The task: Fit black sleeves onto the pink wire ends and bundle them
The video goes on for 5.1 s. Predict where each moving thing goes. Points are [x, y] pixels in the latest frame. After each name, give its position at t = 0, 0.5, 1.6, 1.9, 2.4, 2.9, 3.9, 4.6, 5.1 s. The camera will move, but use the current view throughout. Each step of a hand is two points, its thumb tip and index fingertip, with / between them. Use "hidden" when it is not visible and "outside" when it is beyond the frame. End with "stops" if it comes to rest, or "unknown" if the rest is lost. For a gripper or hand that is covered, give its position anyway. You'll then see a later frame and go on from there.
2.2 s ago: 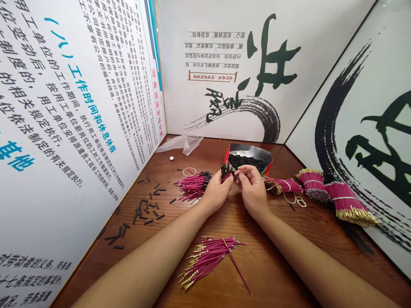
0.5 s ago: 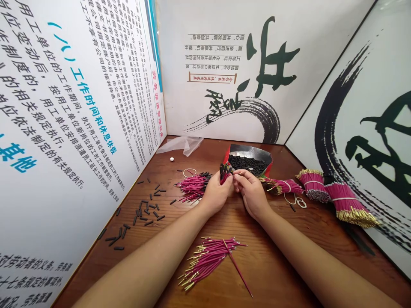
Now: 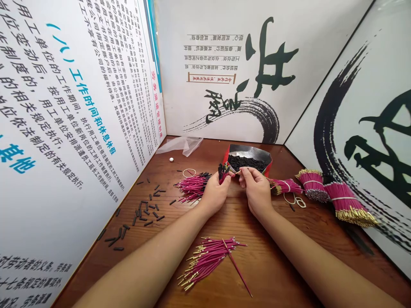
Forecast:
left hand: [233, 175]/[233, 175] [234, 175]/[232, 176] [234, 176]/[236, 174] [233, 176]/[235, 173] [235, 176]/[236, 172] [234, 175]/[234, 172] [227, 186]/[226, 177] [228, 185]/[229, 178] [231, 183]/[231, 178]
right hand: [241, 168]/[238, 171] [244, 172]/[242, 167] [238, 172]/[239, 170] [234, 173]/[240, 164] [234, 173]/[239, 167] [232, 174]/[236, 167] [230, 180]/[231, 177] [228, 178]/[229, 179] [228, 177]/[229, 176]

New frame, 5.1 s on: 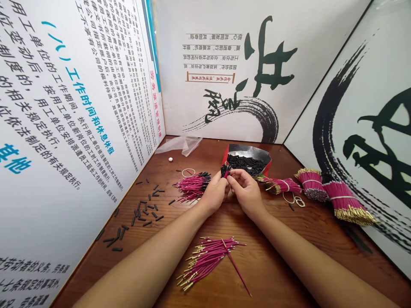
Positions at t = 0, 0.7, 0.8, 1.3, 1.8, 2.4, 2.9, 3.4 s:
right hand: [227, 177]/[228, 176] [228, 178]/[231, 179] [228, 178]/[231, 180] [229, 183]/[228, 180] [230, 181]/[226, 178] [228, 180]/[229, 182] [234, 173]/[234, 176] [236, 171]/[237, 174]

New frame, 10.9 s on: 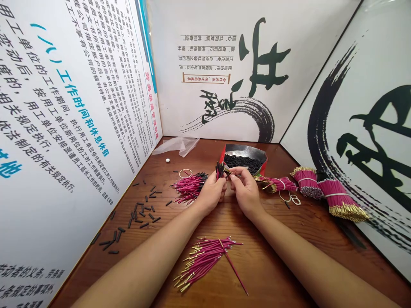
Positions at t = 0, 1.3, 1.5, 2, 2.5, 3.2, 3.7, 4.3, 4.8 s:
right hand: [231, 175]/[230, 173] [233, 177]/[229, 172] [233, 176]/[230, 173] [233, 176]/[231, 173] [233, 176]/[231, 173] [229, 176]/[229, 171] [226, 176]/[228, 179] stops

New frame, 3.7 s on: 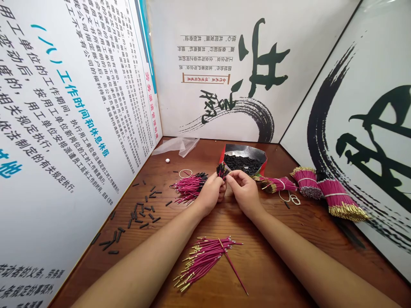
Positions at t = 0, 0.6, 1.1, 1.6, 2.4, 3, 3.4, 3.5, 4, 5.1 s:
left hand: [225, 184]/[221, 182] [230, 182]/[227, 180] [227, 184]/[224, 180] [232, 176]/[224, 180] [226, 184]/[222, 182] [227, 184]/[224, 181] [226, 184]/[224, 181] [226, 184]/[224, 181] [225, 183]/[222, 180] [229, 187]/[227, 183]
right hand: [226, 177]/[227, 179] [228, 177]/[230, 181] [226, 178]/[229, 182] [238, 171]/[239, 175] [233, 178]/[236, 183] [239, 160]/[238, 163] [235, 164]/[234, 165] [237, 164]/[236, 166] [236, 163]/[238, 170] [237, 175]/[243, 185]

